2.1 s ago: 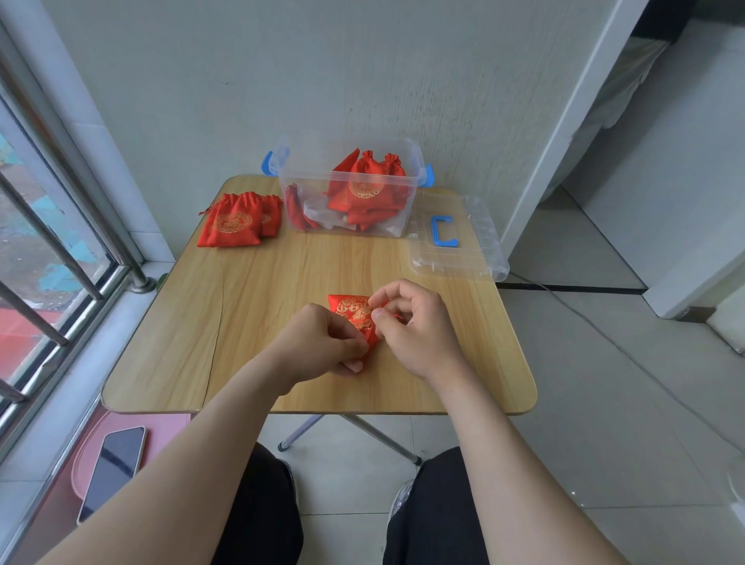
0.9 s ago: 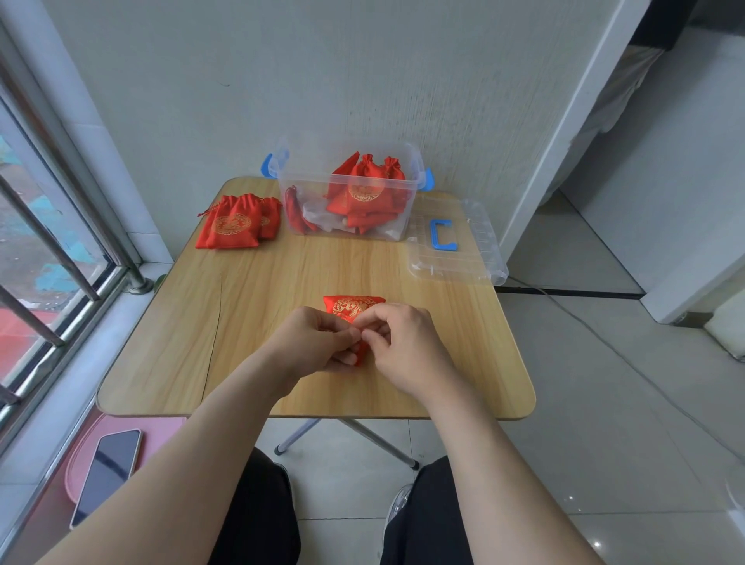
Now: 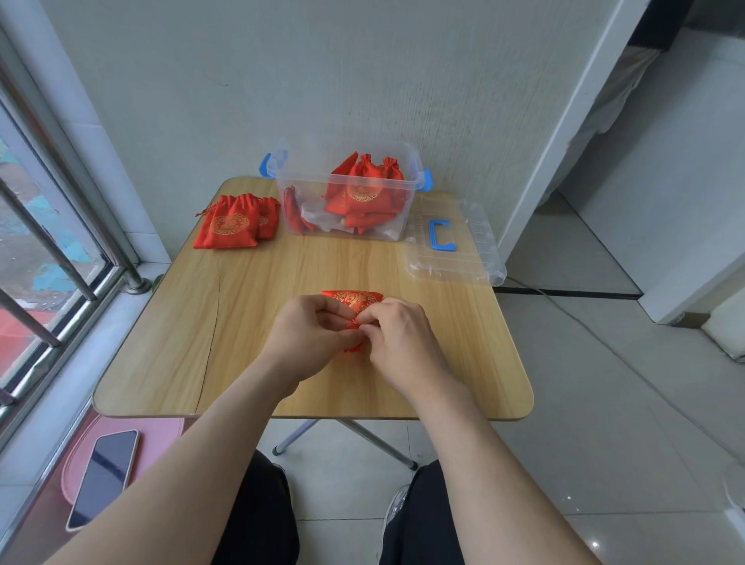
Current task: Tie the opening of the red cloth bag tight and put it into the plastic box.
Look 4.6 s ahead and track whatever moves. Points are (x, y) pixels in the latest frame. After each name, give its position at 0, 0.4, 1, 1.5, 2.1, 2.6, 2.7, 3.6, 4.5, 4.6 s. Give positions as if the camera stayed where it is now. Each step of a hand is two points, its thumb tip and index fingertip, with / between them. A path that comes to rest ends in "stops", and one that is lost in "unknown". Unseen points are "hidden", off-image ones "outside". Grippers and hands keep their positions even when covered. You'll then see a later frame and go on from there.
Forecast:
red drawstring bag with gold emblem: (353, 313) (356, 307) (363, 307) (368, 308) (370, 312) (368, 312) (373, 311) (360, 317) (370, 300) (375, 288)
left hand: (358, 338)/(352, 324) (357, 329)/(359, 316) (352, 322)/(361, 309) (349, 314)/(350, 311) (357, 330)/(339, 339) (341, 289)/(338, 327) (359, 293)/(348, 326) (326, 300)/(321, 320) (323, 273)/(338, 289) (317, 283)/(331, 281)
right hand: (363, 323)/(356, 319) (369, 314)/(354, 313) (366, 324)/(361, 323) (355, 320)/(353, 317) (355, 337)/(349, 331) (359, 332)/(356, 331) (357, 333)/(354, 332) (370, 343)/(356, 347) (378, 308)/(384, 291) (380, 290)/(387, 282)

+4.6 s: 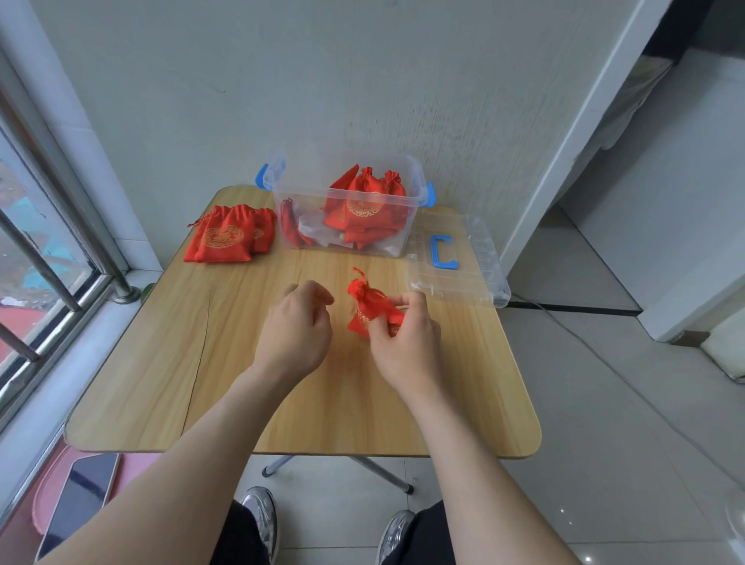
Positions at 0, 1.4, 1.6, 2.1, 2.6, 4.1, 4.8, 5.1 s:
red drawstring bag with gold emblem: (375, 309) (382, 181) stops
red drawstring bag with gold emblem: (223, 235) (223, 235) (223, 235) (242, 250) (332, 271) (361, 263) (368, 270) (370, 267)
left hand: (314, 303)/(329, 302) (268, 278)/(253, 243) (262, 277)/(235, 235) (236, 258)/(232, 266) (299, 243)/(315, 261) (326, 246)/(343, 239) (339, 243)/(355, 241) (337, 243)/(353, 239)
right hand: (380, 312)/(388, 304) (352, 218)/(348, 195) (323, 252)/(317, 233) (307, 294)/(299, 286) (345, 271)/(336, 277) (407, 230)/(392, 229) (413, 228)/(393, 234) (412, 230)/(397, 235)

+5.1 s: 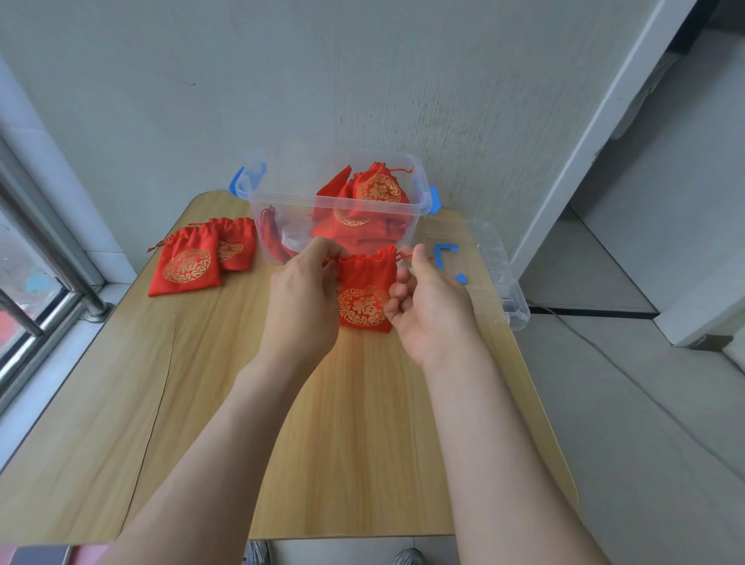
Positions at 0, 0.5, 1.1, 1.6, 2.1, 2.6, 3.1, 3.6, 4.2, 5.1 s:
red drawstring bag with gold emblem: (364, 291) (357, 290) (350, 296) (347, 317) (352, 340) (348, 355) (353, 351) (355, 347) stops
left hand: (322, 266)/(342, 261) (314, 260)/(311, 266) (258, 263)/(268, 267) (297, 283)/(306, 282) (335, 299)/(336, 306) (334, 325)/(340, 318) (346, 322)/(342, 312) (347, 343)/(347, 353) (343, 337)/(344, 349) (363, 331)/(362, 348)
right hand: (415, 247)/(397, 254) (431, 259)/(403, 275) (453, 290)/(433, 279) (421, 273)/(399, 283) (373, 294)/(364, 316) (355, 352)/(349, 349) (352, 307)/(342, 312) (385, 324)/(379, 323) (374, 316)/(361, 313) (374, 275)/(362, 259)

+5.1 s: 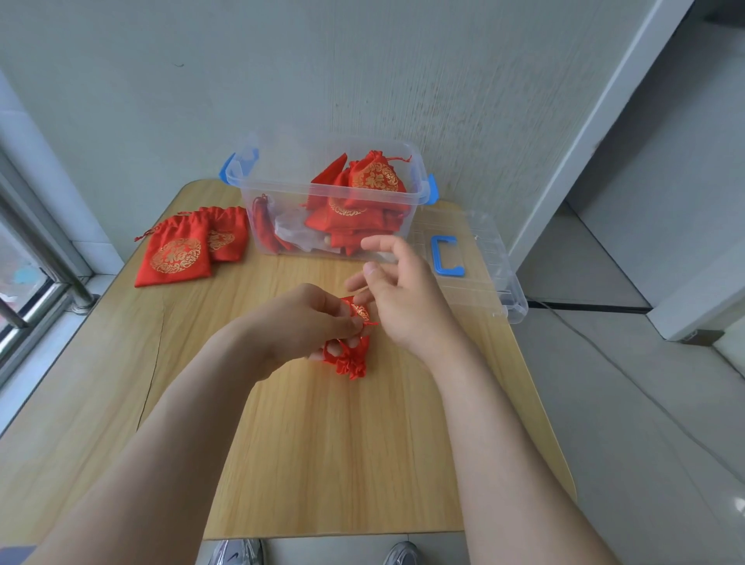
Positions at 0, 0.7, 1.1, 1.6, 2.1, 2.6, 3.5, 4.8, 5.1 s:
red drawstring bag with gold emblem: (350, 334) (347, 329) (343, 332) (342, 319) (345, 301) (351, 306) (345, 304) stops
left hand: (359, 323)/(358, 341) (348, 309)/(346, 326) (341, 312)/(339, 327) (328, 303)/(338, 308) (330, 311)/(332, 305) (348, 299)/(348, 312) (281, 298)/(274, 312) (332, 309)/(313, 336) (330, 301)/(310, 331)
right hand: (371, 265)/(358, 249) (371, 301)/(350, 289) (344, 318)/(341, 299) (360, 307)/(347, 307) (356, 299)/(348, 312) (366, 300)/(361, 309) (387, 331)/(397, 318) (354, 317)/(367, 330) (356, 313)/(370, 320)

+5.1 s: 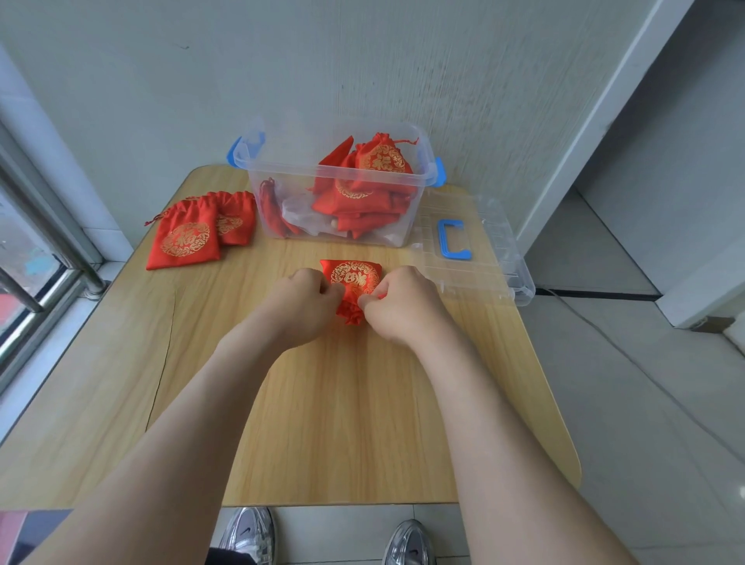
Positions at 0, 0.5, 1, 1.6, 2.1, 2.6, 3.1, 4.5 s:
left hand: (337, 283)/(318, 312) (336, 262)/(333, 278) (346, 269)/(346, 287) (353, 292)/(353, 296) (339, 305)/(340, 312) (357, 315)/(355, 320) (345, 293)/(345, 306) (343, 294)/(360, 285)
right hand: (363, 295)/(377, 302) (364, 304)/(353, 307) (356, 283)/(348, 307) (364, 282)/(369, 298) (374, 272)/(362, 282) (362, 269)/(356, 269) (345, 304)/(345, 287) (371, 308)/(371, 318)

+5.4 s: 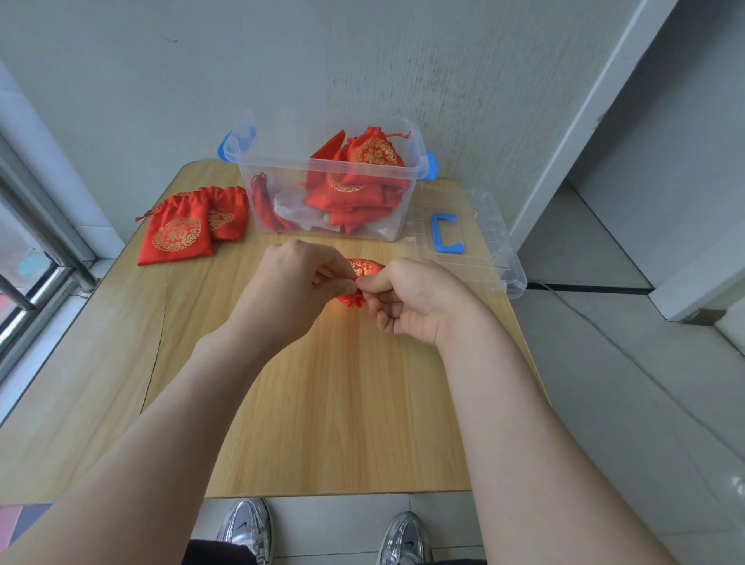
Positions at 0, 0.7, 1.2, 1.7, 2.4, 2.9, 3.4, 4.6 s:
red drawstring bag with gold emblem: (359, 281) (357, 285) (354, 289) (347, 289) (345, 287) (343, 287) (337, 287) (363, 228)
left hand: (350, 285)/(351, 282) (343, 270)/(327, 298) (362, 252)/(347, 287) (337, 259)/(323, 282) (322, 273)/(309, 299) (300, 282)/(320, 275) (300, 264)/(315, 272) (317, 234)/(319, 238)
right hand: (357, 295)/(359, 291) (357, 293)/(358, 292) (352, 296)/(351, 292) (350, 293)/(353, 282) (357, 305)/(349, 300) (350, 311)/(361, 310) (355, 303)/(353, 303) (380, 238)/(381, 220)

